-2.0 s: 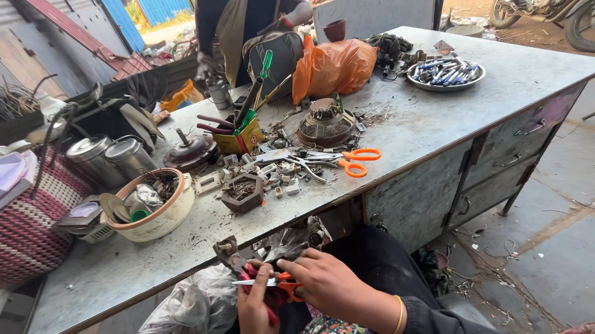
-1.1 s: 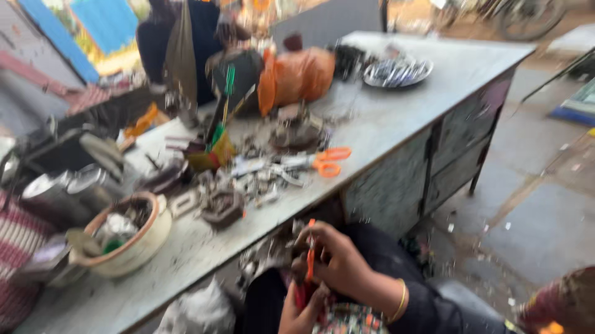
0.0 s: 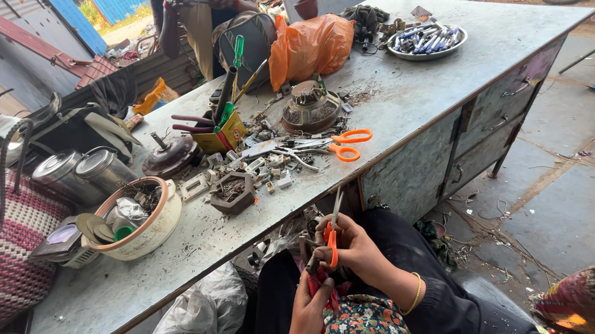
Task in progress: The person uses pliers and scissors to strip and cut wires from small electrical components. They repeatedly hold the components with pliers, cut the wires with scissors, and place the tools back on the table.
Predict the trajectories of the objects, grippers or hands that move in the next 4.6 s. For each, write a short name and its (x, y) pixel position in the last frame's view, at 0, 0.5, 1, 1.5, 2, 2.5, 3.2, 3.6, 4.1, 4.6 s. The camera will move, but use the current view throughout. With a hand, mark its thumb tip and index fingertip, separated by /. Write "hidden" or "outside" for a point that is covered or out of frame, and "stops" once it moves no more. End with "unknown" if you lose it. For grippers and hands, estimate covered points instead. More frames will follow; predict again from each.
red-handled pliers: (314, 276) (319, 268) (327, 268) (328, 274) (319, 264) (293, 270) (306, 287) (304, 289) (295, 289) (324, 298)
small orange-handled scissors: (333, 232) (348, 223) (334, 243) (326, 250) (335, 244) (334, 246) (334, 264) (336, 260) (332, 258) (357, 263)
small grey metal electrical component: hidden (304, 242) (306, 240) (308, 238) (311, 236) (288, 240) (308, 254) (307, 255) (300, 254) (336, 259)
left hand: (330, 279)/(328, 264) (333, 277)/(332, 263) (340, 277)/(334, 257) (340, 277)/(336, 256) (335, 271)/(329, 255) (326, 278)/(315, 270) (334, 307)/(325, 290) (332, 309)/(321, 297) (326, 307)/(315, 295) (352, 325)/(342, 308)
right hand: (318, 255)/(319, 230) (329, 242)/(333, 217) (320, 249)/(327, 229) (316, 251)/(319, 233) (326, 254)/(323, 234) (339, 265)/(321, 228) (342, 290)/(326, 249) (337, 287)/(327, 249) (338, 278)/(327, 247) (359, 284)/(353, 249)

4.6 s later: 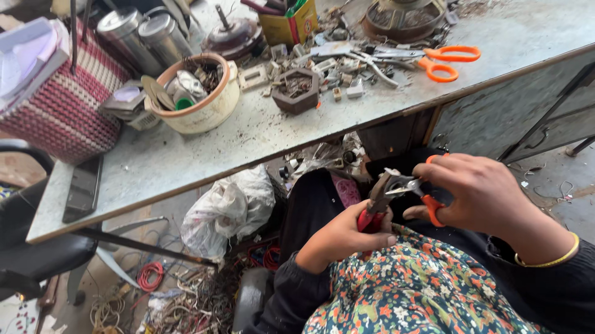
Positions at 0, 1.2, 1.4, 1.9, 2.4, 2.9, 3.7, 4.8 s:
red-handled pliers: (371, 212) (328, 216) (332, 214) (346, 217) (346, 209) (347, 206) (331, 195) (333, 197)
small orange-handled scissors: (419, 189) (370, 192) (370, 196) (390, 194) (387, 198) (384, 197) (374, 198) (383, 199)
small grey metal electrical component: (394, 180) (341, 184) (344, 181) (369, 192) (365, 178) (361, 174) (324, 161) (324, 161)
left hand: (394, 243)/(386, 226) (354, 233)/(343, 225) (358, 233)/(347, 223) (366, 238)/(357, 228) (369, 223)/(357, 216) (373, 221)/(365, 209) (365, 199)/(350, 188) (358, 214)/(353, 186)
right hand: (414, 209)/(420, 174) (372, 214)/(369, 193) (372, 228)/(372, 211) (392, 215)/(386, 182) (381, 224)/(387, 208) (384, 230)/(374, 215) (381, 215)/(375, 177) (388, 223)/(379, 188)

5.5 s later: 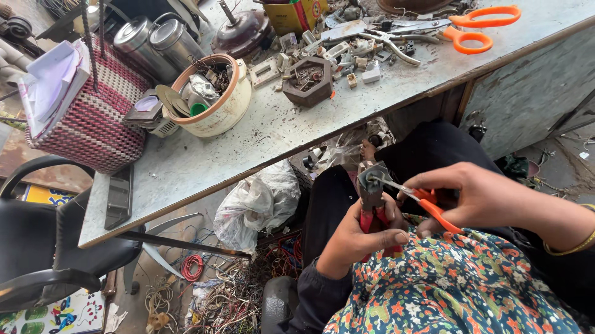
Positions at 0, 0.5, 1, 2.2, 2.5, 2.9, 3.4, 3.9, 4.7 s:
small orange-handled scissors: (418, 199) (414, 189) (419, 185) (417, 191) (419, 185) (424, 188) (418, 187) (417, 187) (410, 182)
small grey metal electrical component: (374, 177) (381, 185) (389, 182) (389, 176) (401, 186) (399, 187) (400, 191) (377, 177) (381, 180)
left hand: (403, 237)/(390, 215) (400, 240)/(390, 222) (405, 240)/(393, 223) (398, 231)/(386, 216) (402, 238)/(385, 226) (400, 234)/(385, 222) (396, 236)/(382, 221) (397, 224)/(384, 213) (402, 238)/(392, 220)
right hand: (421, 235)/(399, 191) (417, 220)/(401, 165) (423, 213)/(406, 163) (412, 218)/(407, 179) (425, 206)/(408, 164) (421, 204)/(429, 180) (429, 198)/(417, 170) (406, 213)/(410, 180) (412, 199)/(408, 165)

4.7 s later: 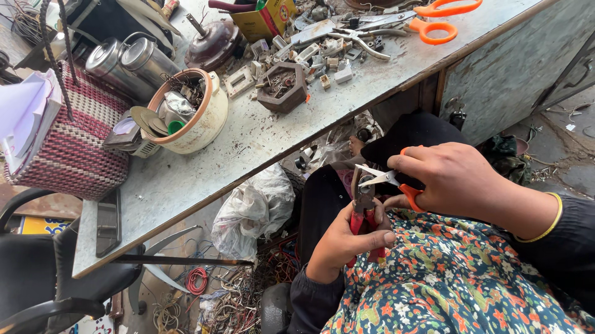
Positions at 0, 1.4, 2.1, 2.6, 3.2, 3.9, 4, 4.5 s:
red-handled pliers: (362, 212) (341, 197) (344, 195) (358, 192) (349, 190) (349, 187) stops
small orange-handled scissors: (395, 179) (396, 196) (382, 205) (386, 202) (375, 197) (387, 188) (384, 196) (376, 192)
small grey metal electrical component: (365, 180) hidden (335, 165) (356, 164) (345, 161) (340, 155) stops
left hand: (391, 237)/(380, 219) (372, 211)/(357, 198) (376, 199)/(363, 190) (395, 202)/(379, 190) (382, 198)/(367, 188) (373, 193)/(368, 184) (378, 193)/(368, 184) (370, 189)/(365, 183)
right hand: (399, 196)/(391, 162) (400, 235)/(400, 209) (396, 212)/(392, 191) (397, 211)/(392, 187) (391, 208)/(374, 181) (404, 199)/(383, 170) (403, 204)/(378, 173) (408, 203)/(374, 178)

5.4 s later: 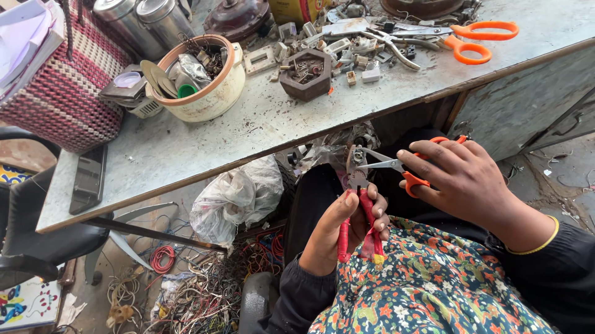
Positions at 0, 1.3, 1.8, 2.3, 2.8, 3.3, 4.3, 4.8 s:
red-handled pliers: (358, 193) (370, 200) stops
small orange-handled scissors: (402, 166) (397, 176) (393, 182) (392, 180) (391, 180) (390, 181) (392, 176) (389, 185)
small grey metal electrical component: (359, 156) (371, 165) stops
left hand: (350, 192)/(373, 196) (392, 219)/(385, 203) (388, 214)/(383, 201) (392, 215)/(383, 199) (389, 214)/(383, 197) (389, 214)/(379, 197) (394, 214)/(381, 196) (390, 217)/(374, 192)
right hand: (409, 185)/(400, 153) (398, 196)/(389, 161) (396, 202)/(387, 164) (397, 203)/(389, 166) (402, 205)/(386, 168) (399, 208)/(390, 171) (399, 204)/(389, 161) (393, 209)/(385, 175)

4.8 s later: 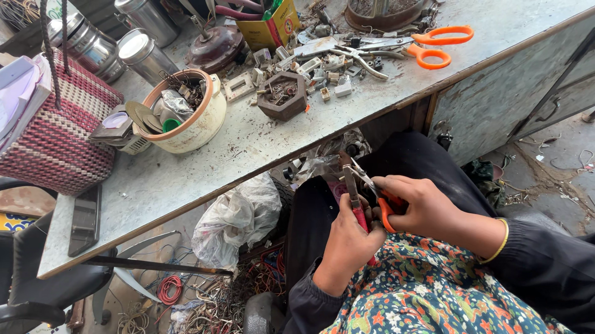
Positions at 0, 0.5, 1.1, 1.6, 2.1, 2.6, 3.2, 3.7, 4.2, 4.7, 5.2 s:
red-handled pliers: (356, 207) (359, 208) (361, 207) (370, 209) (359, 206) (365, 207) (365, 207) (367, 211) (359, 207) (361, 218) (356, 209)
small orange-handled scissors: (377, 192) (377, 192) (379, 191) (388, 171) (391, 173) (389, 177) (389, 182) (390, 185) (395, 174) (394, 196) (389, 192)
small grey metal electrical component: (354, 173) (361, 174) (362, 176) (374, 178) (357, 172) (363, 175) (361, 174) (364, 176) (357, 173) (368, 187) (360, 176)
left hand: (381, 223)/(363, 200) (381, 221)/(358, 197) (378, 218)/(359, 195) (387, 226)/(376, 206) (378, 231)/(374, 211) (385, 233)/(379, 211) (389, 232)/(380, 211) (394, 237)/(384, 216) (387, 231)/(376, 212) (389, 242)/(376, 225) (386, 230)/(372, 215)
right hand: (383, 215)/(372, 182) (375, 216)/(373, 183) (376, 211)/(373, 180) (391, 192)/(386, 169) (393, 196)/(390, 161) (388, 195)/(384, 163) (387, 195)/(383, 171) (392, 196)/(384, 172) (391, 204)/(393, 166) (396, 227)/(387, 185) (392, 217)/(385, 184)

